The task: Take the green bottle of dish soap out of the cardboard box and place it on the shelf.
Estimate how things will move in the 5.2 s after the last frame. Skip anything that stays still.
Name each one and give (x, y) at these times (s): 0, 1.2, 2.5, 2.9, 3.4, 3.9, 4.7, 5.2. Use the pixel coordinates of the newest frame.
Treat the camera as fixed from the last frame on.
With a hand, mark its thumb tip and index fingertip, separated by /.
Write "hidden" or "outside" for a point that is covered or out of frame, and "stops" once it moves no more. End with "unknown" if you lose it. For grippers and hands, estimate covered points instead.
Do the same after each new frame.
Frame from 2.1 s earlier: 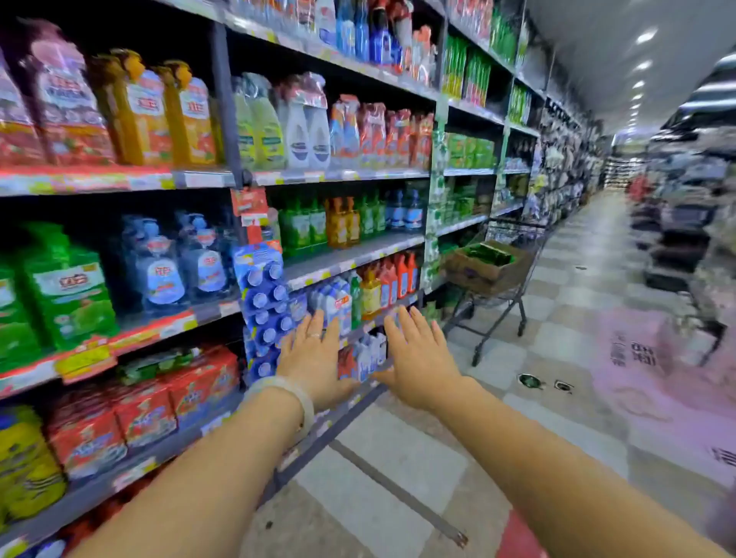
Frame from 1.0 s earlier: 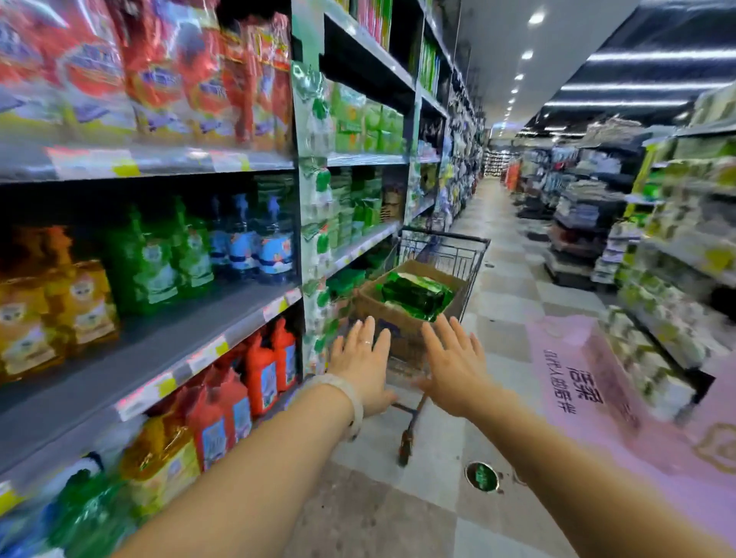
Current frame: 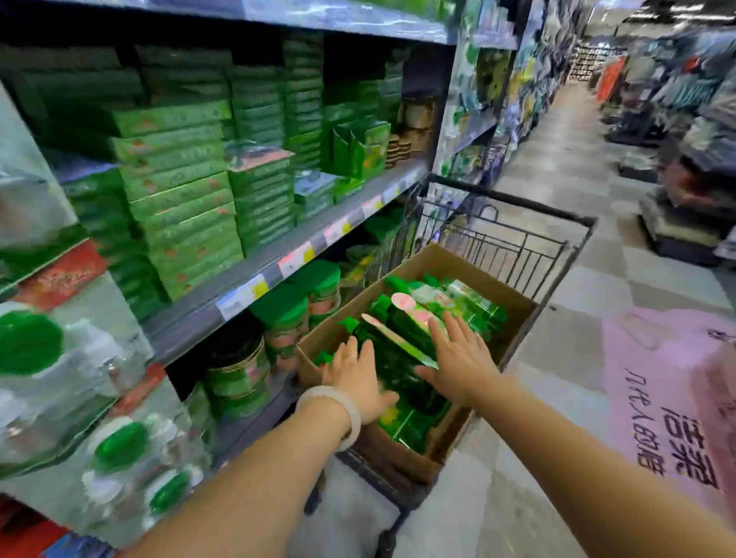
dark green dish soap bottle with round tag: (400, 359) (411, 359) (367, 334) outside hidden hidden hidden hidden
left hand: (399, 390)/(367, 333) (414, 342)/(391, 366) (361, 328)/(348, 331) outside unknown
right hand: (411, 361)/(429, 311) (421, 334)/(425, 303) (375, 337)/(341, 332) outside unknown

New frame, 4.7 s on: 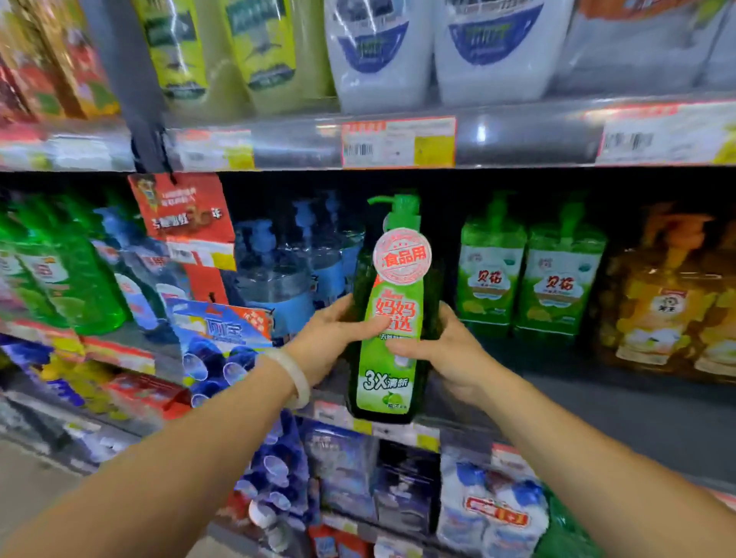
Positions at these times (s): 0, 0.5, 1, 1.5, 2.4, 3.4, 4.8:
dark green dish soap bottle with round tag: (392, 322) (397, 307) (397, 300) (406, 292) (408, 288) (383, 278) (383, 278)
left hand: (388, 325)/(389, 303) (382, 314)/(380, 287) (396, 323)/(385, 287) (405, 315)/(392, 289) (391, 325)/(380, 290) (553, 453)/(556, 373) unknown
right hand: (385, 354)/(405, 309) (382, 328)/(412, 284) (388, 342)/(421, 304) (396, 334)/(418, 297) (388, 336)/(413, 302) (538, 455)/(591, 390) unknown

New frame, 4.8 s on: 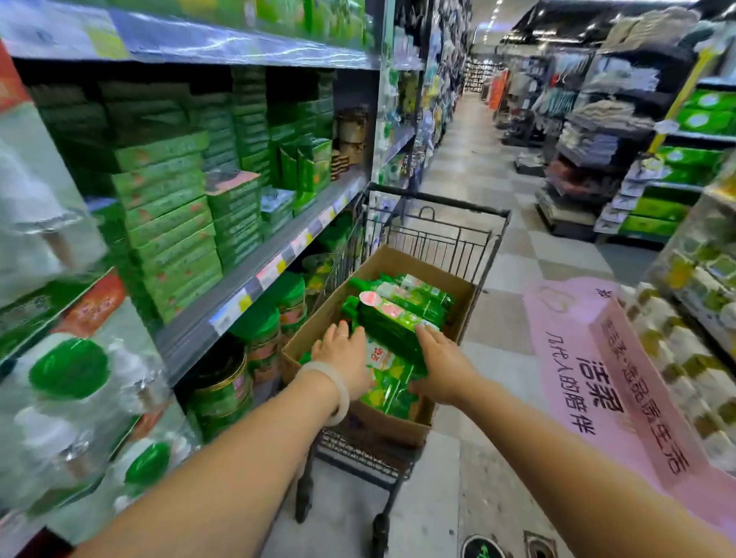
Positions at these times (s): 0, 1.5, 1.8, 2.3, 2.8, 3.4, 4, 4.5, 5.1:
dark green dish soap bottle with round tag: (393, 330) (401, 321) (393, 313) (335, 372) hidden hidden hidden hidden hidden
left hand: (375, 370)/(359, 319) (424, 321)/(399, 335) (418, 316)/(377, 322) (366, 402)/(300, 391) unknown
right hand: (405, 385)/(417, 319) (404, 326)/(399, 325) (402, 318)/(387, 309) (359, 392)/(326, 359) unknown

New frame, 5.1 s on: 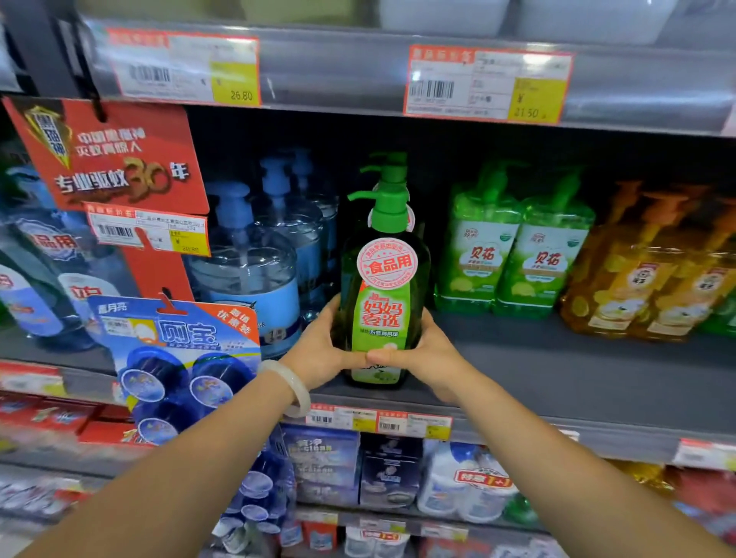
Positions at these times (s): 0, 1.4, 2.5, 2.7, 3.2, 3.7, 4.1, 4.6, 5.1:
dark green dish soap bottle with round tag: (384, 301) hidden hidden hidden hidden hidden hidden hidden (349, 298)
left hand: (377, 361)/(355, 298) outside outside outside outside outside outside outside outside
right hand: (368, 361)/(391, 307) outside outside outside outside outside outside outside outside

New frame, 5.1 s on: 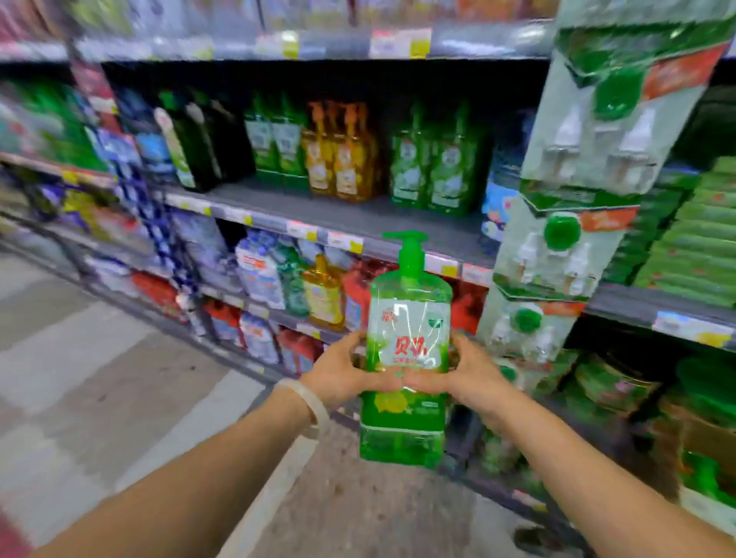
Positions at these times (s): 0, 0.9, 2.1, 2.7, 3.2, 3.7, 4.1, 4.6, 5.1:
light green dish soap bottle with white label: (407, 359) (207, 189) (237, 153) (243, 155) (246, 153) (233, 149) stops
left hand: (404, 389)/(390, 344) (191, 193)/(188, 169) (215, 157)/(216, 136) (222, 165)/(221, 145) (225, 164)/(225, 146) (218, 170)/(218, 162) (277, 224)/(294, 199) (404, 402)/(452, 380) outside
right hand: (407, 388)/(420, 343) (192, 191)/(212, 163) (214, 158)/(236, 139) (219, 158)/(242, 142) (223, 157)/(247, 143) (224, 178)/(248, 164) (284, 226)/(314, 206) (396, 417)/(463, 415) outside

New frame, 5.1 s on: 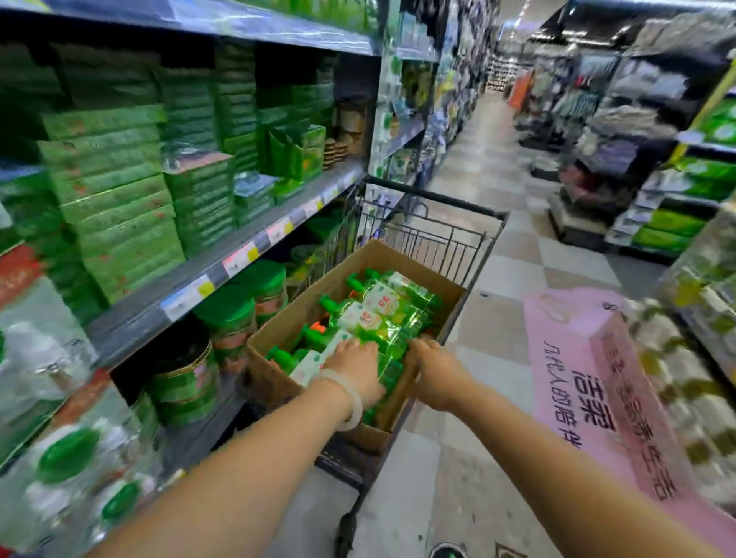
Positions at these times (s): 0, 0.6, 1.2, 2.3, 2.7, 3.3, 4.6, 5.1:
light green dish soap bottle with white label: (308, 370) (308, 370) (323, 371) (327, 342) (328, 315) outside hidden hidden
left hand: (383, 388)/(370, 354) (349, 362)/(332, 348) (329, 367)/(295, 387) (340, 344)/(306, 352) (340, 318)/(311, 322) outside unknown
right hand: (400, 389)/(406, 348) (356, 350)/(356, 327) (332, 354)/(331, 359) (339, 339)/(330, 334) (343, 312)/(322, 294) outside unknown

